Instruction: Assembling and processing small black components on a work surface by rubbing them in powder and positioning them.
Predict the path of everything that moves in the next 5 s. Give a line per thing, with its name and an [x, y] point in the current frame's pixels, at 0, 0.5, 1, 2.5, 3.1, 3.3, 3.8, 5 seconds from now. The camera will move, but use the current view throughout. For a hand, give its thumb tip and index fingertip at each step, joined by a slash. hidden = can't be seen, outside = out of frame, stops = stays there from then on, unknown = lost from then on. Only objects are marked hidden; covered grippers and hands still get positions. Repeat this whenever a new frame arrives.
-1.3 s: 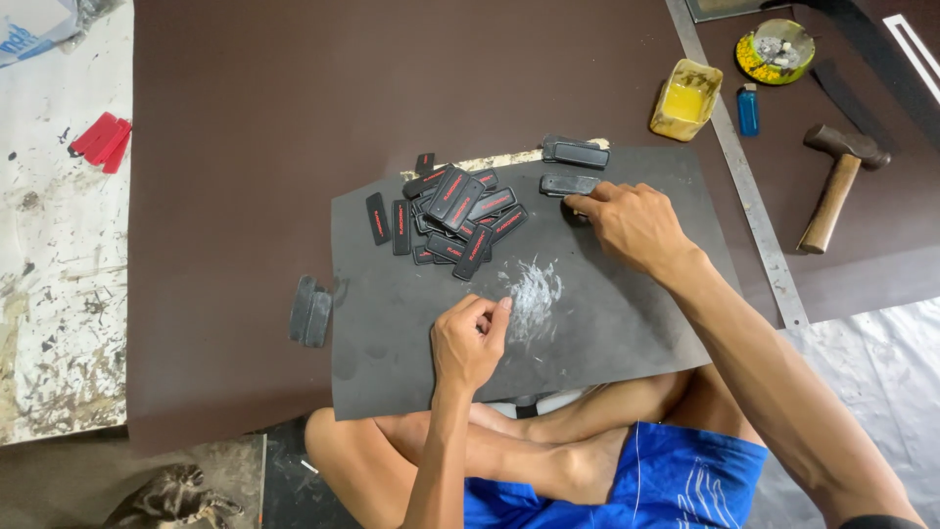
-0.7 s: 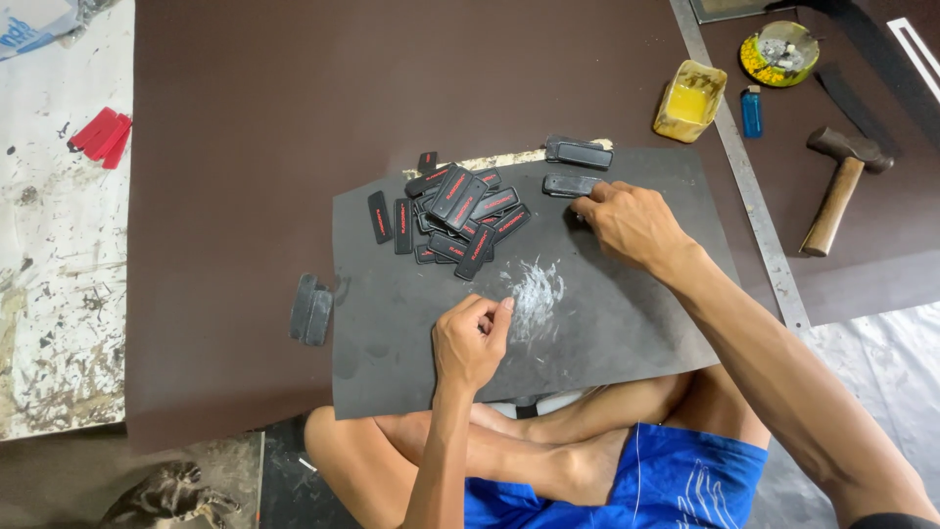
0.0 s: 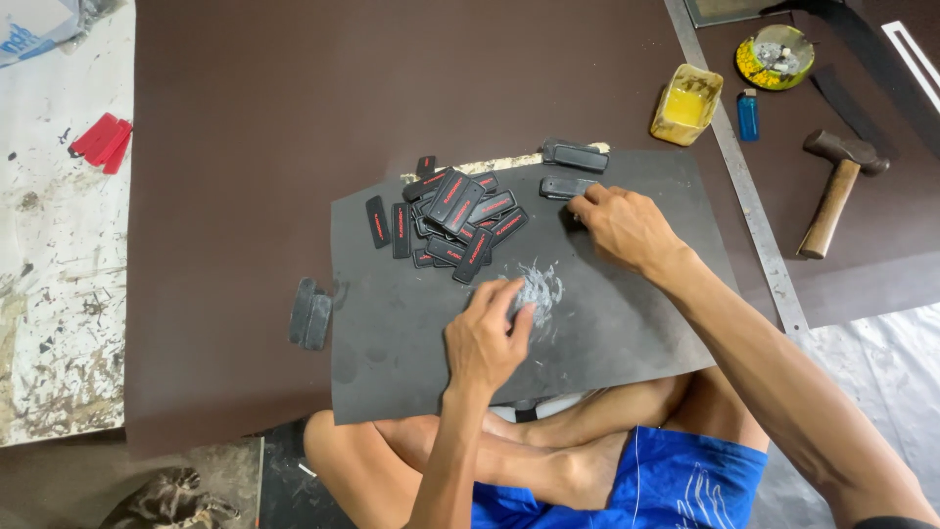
small white stick with yellow tip: hidden hidden [617, 224] [585, 277] [583, 278] [583, 275] [586, 273] [565, 276]
left hand: [529, 306]/[521, 285] [587, 281]/[574, 235] [586, 281]/[572, 237] [582, 279]/[588, 273] [576, 282]/[582, 276] [575, 284]/[586, 268] [573, 289]/[585, 268] [562, 283]/[528, 240]
right hand: [585, 211]/[586, 212] [580, 217]/[581, 217] [617, 232]/[614, 215] [580, 292]/[598, 245] [580, 295]/[598, 248] [579, 291]/[599, 248] [579, 289]/[601, 246] [571, 295]/[574, 281]

